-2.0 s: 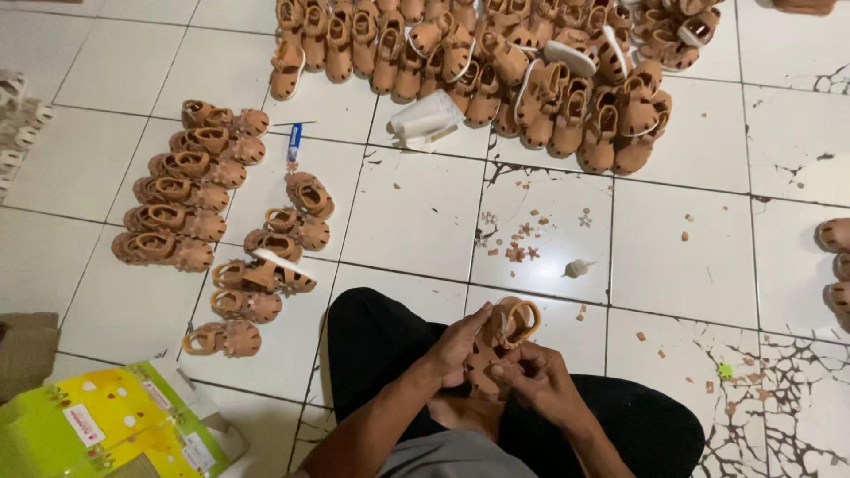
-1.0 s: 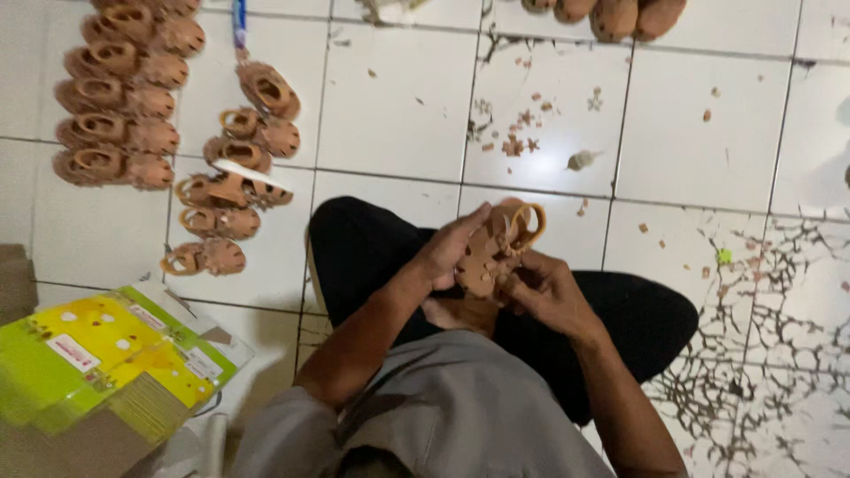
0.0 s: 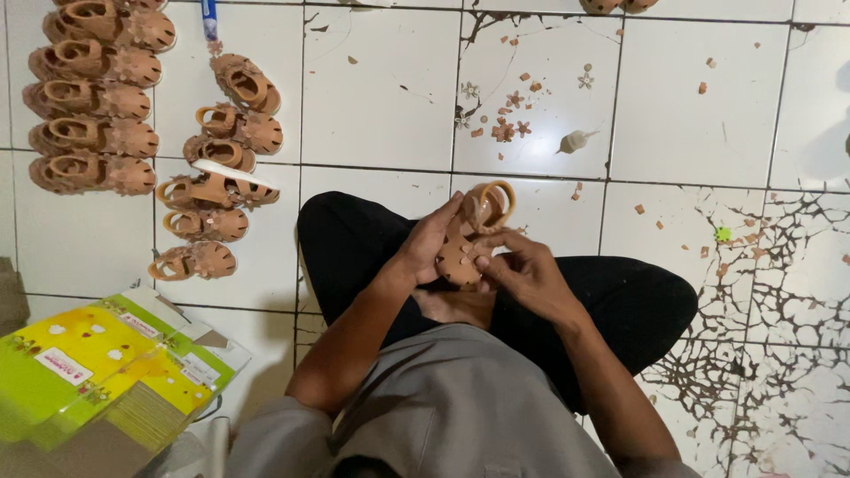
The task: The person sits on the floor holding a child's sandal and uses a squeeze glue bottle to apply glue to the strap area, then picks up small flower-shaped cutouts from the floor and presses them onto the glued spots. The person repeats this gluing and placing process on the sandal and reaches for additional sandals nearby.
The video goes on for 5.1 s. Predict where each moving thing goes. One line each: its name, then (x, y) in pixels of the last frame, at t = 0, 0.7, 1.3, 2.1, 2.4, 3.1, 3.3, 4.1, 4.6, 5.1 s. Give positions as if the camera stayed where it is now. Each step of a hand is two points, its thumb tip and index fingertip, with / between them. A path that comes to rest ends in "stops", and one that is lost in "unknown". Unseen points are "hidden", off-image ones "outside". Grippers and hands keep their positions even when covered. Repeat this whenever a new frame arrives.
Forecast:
tan child's sandal with white sole: (471, 236) (454, 212) (446, 196) (478, 220) (472, 227) (477, 229) stops
white squeeze glue bottle: (574, 142) (574, 142) (580, 135) (565, 244) (549, 245) (549, 244) (548, 245) (556, 254) stops
left hand: (455, 194)/(489, 208) (420, 185)/(455, 185) (416, 173)/(452, 168) (452, 206)/(455, 197) (447, 208)/(456, 202) (453, 211)/(462, 207) stops
right hand: (488, 256)/(480, 250) (530, 231)/(534, 216) (568, 132)/(587, 131) (583, 254)/(617, 245) (568, 245)/(580, 241) (562, 241)/(578, 241) (567, 245)/(579, 243) (568, 256)/(581, 250) (570, 255)/(584, 249) (564, 257)/(586, 255)

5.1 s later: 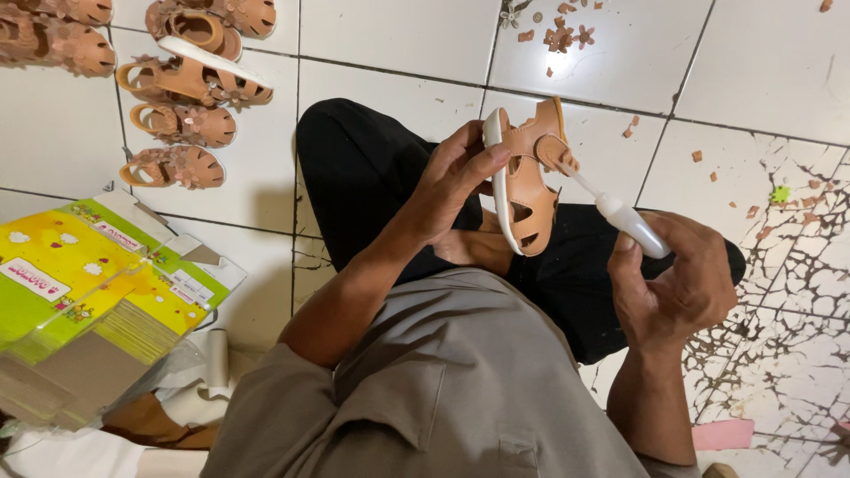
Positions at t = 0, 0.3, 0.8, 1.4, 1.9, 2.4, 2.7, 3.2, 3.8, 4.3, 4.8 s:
tan child's sandal with white sole: (526, 177) (525, 177) (521, 177) (465, 137) (460, 127) (462, 132) (480, 135) (512, 162) (513, 173) stops
white squeeze glue bottle: (631, 223) (636, 222) (629, 224) (650, 83) (647, 58) stops
small tan flower cutout: (584, 36) (584, 36) (584, 36) (584, 36) (584, 36) (588, 36) (594, 73) (539, 155) stops
left hand: (500, 149)/(512, 139) (500, 153)/(512, 142) (495, 153)/(508, 140) (431, 115)/(449, 99) (427, 106)/(441, 96) (432, 113)/(444, 101) (449, 118)/(469, 105) (487, 145)/(495, 121) (492, 158)/(500, 130) stops
right hand: (632, 218)/(674, 227) (633, 219)/(681, 233) (637, 220)/(691, 226) (638, 83)/(656, 83) (630, 73)/(642, 78) (588, 28)/(597, 36) (597, 83)/(600, 74) (551, 165)/(548, 159) (554, 159)/(563, 160) stops

